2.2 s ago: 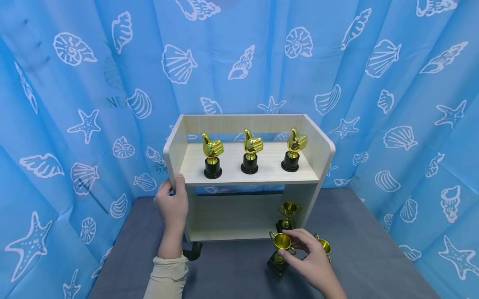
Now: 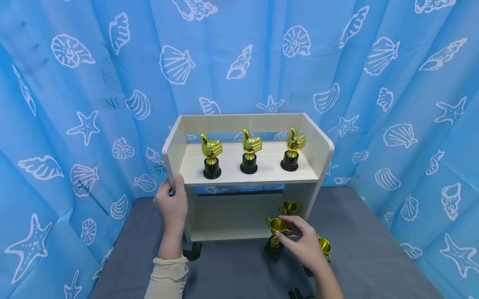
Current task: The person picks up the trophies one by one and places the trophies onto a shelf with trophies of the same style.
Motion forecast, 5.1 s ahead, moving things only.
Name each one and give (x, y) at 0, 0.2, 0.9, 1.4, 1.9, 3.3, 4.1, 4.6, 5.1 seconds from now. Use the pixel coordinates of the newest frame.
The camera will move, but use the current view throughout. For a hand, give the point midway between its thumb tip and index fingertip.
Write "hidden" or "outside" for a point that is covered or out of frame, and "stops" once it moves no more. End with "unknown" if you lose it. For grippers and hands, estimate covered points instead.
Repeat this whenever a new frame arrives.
gold cup trophy with black base: (275, 237) (274, 235) (269, 230) (267, 227) (263, 225) (258, 222) stops
right hand: (281, 225) (280, 224) (274, 219) (272, 217) (268, 215) (263, 210) stops

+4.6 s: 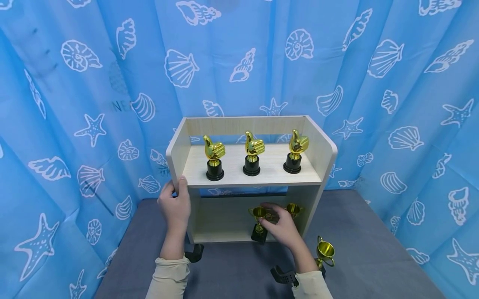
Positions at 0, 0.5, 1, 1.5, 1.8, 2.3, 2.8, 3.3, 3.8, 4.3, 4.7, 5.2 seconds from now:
right hand: (264, 212) (263, 212) (263, 212) (263, 211) (262, 211) (262, 211) (264, 208) (268, 209) (275, 214) (286, 226) (293, 237) (306, 241)

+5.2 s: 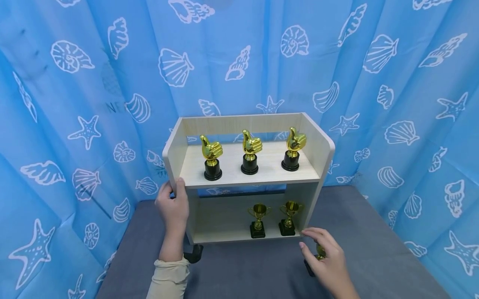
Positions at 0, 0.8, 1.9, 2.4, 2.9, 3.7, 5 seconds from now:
gold cup trophy with black base: (318, 256) (318, 256) (318, 258) (317, 256) (317, 257) (314, 261) (310, 263)
right hand: (306, 239) (330, 246) (330, 247) (330, 246) (330, 247) (328, 246) (322, 245)

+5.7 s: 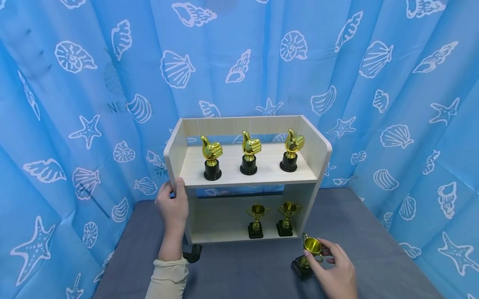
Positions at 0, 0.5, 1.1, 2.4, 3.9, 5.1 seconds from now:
gold cup trophy with black base: (308, 257) (305, 256) (303, 257) (299, 259) (292, 259) (280, 259)
right hand: (316, 245) (313, 245) (311, 245) (306, 246) (298, 248) (286, 248)

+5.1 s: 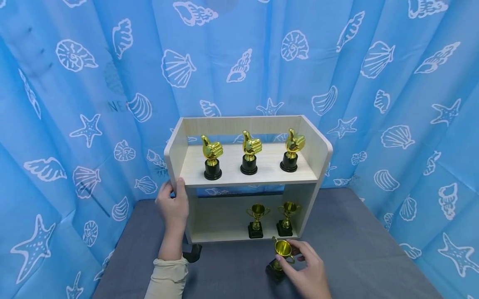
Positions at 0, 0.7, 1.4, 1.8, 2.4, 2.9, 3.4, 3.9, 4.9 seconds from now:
gold cup trophy with black base: (280, 259) (274, 259) (268, 260) (266, 261) (262, 260) (262, 259) (262, 259) (261, 258) (258, 257)
right hand: (286, 248) (281, 248) (274, 249) (272, 249) (267, 249) (267, 248) (268, 248) (267, 246) (264, 245)

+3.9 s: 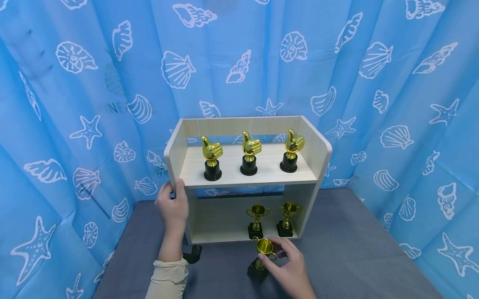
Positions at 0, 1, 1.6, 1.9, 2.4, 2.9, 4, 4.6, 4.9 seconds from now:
gold cup trophy with black base: (261, 258) (258, 257) (254, 255) (253, 254) (252, 252) (250, 251) (247, 251) stops
right hand: (267, 246) (264, 245) (260, 243) (259, 242) (258, 240) (256, 239) (252, 239) stops

